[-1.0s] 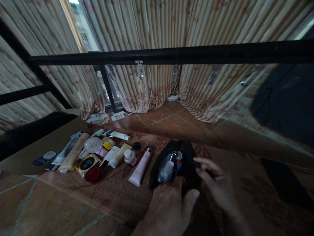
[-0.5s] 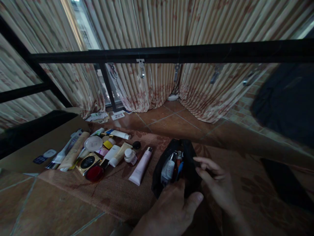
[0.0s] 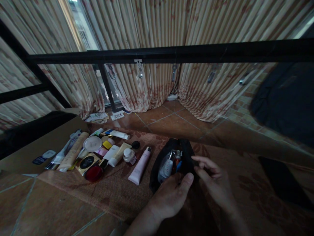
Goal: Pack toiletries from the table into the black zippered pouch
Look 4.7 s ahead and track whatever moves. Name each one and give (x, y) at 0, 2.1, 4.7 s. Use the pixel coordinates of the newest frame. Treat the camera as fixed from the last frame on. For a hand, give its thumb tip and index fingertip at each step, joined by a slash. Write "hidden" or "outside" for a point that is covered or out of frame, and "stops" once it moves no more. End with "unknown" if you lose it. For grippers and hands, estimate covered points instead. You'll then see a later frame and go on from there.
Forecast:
black zippered pouch: (174, 165) (176, 172) hidden
long beige tube: (74, 151) (74, 151) (95, 149)
small silvery white tube: (65, 149) (61, 144) (117, 173)
left hand: (191, 174)/(191, 188) (64, 153)/(64, 157) (86, 162)/(86, 153)

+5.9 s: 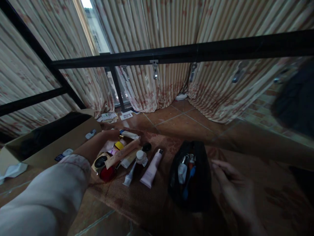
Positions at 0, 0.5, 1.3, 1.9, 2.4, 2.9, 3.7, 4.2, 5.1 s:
small round yellow jar: hidden hidden (185, 149) (183, 154) (185, 156) (186, 157) (186, 159) (185, 158) (190, 156)
left hand: (124, 128)/(122, 125) (122, 132)/(121, 129) (181, 142)/(188, 139) (179, 145)/(188, 147) (182, 144)/(191, 146) (196, 152)/(194, 155) (188, 145)/(195, 154) (183, 143)/(194, 152) (196, 157)/(194, 147)
right hand: (213, 164)/(210, 162) (215, 163)/(211, 161) (214, 163)/(210, 160) (207, 165)/(213, 173) (208, 165)/(213, 172) stops

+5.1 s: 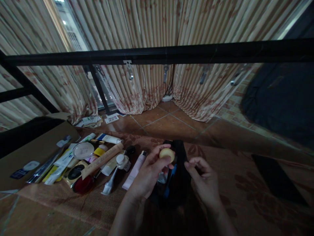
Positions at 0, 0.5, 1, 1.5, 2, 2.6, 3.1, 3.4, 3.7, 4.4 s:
small round yellow jar: (167, 156) (168, 156) (167, 159) (168, 165) (168, 167) (168, 168) (168, 167) (168, 167) (168, 168) (169, 160)
left hand: (171, 157)/(171, 147) (175, 162)/(172, 148) (172, 159)/(173, 154) (173, 157)/(176, 159) (175, 158)/(177, 162) (176, 157)/(177, 162) (174, 153)/(176, 162) (174, 153)/(177, 162) (175, 155)/(176, 162) (178, 170)/(175, 154)

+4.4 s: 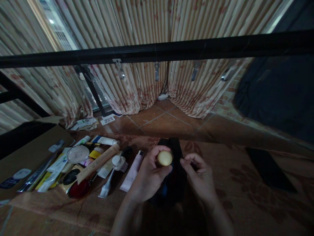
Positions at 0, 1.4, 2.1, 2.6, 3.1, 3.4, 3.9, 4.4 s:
small round yellow jar: (165, 158) (164, 164) (164, 165) (163, 165) (155, 157) (159, 179) (176, 184) (176, 184)
left hand: (174, 168)/(170, 152) (179, 168)/(171, 164) (171, 167)/(173, 163) (176, 168)/(170, 165) (163, 154)/(162, 149) (164, 154)/(164, 149) (159, 161)/(154, 159) (162, 167)/(166, 169)
right hand: (182, 159)/(185, 165) (181, 159)/(186, 166) (181, 160)/(185, 165) (181, 160)/(185, 165) (181, 160)/(185, 165) (182, 159)/(185, 165) (179, 164)/(188, 175) (184, 165)/(191, 176)

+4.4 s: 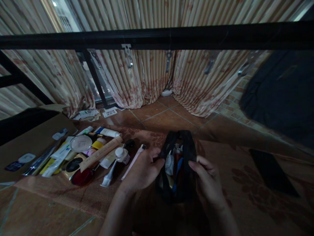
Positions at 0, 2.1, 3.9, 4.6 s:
black zippered pouch: (177, 167) (187, 167) (183, 166) (184, 165)
left hand: (166, 161)/(169, 163) (171, 174)/(176, 168) unknown
right hand: (188, 161)/(194, 173) (190, 159)/(189, 161) (192, 153)/(188, 153) (195, 150)/(193, 153)

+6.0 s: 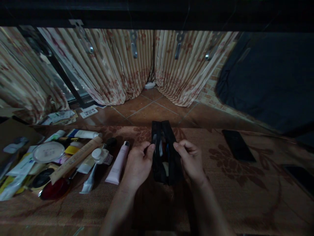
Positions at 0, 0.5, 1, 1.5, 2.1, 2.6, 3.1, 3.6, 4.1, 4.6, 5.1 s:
black smartphone: (238, 145) (238, 145) (238, 145) (238, 145) (238, 145) (238, 145) (238, 145) (238, 145) (239, 144) (250, 162) (246, 158)
right hand: (175, 143)/(181, 156) (176, 140)/(181, 153) (177, 140)/(181, 153) (177, 140)/(181, 153) (177, 140)/(182, 153) (177, 140)/(181, 152) (180, 138)/(184, 152) (222, 157)/(221, 158) (233, 152)/(262, 154) (245, 172)/(273, 171) (237, 164)/(260, 162)

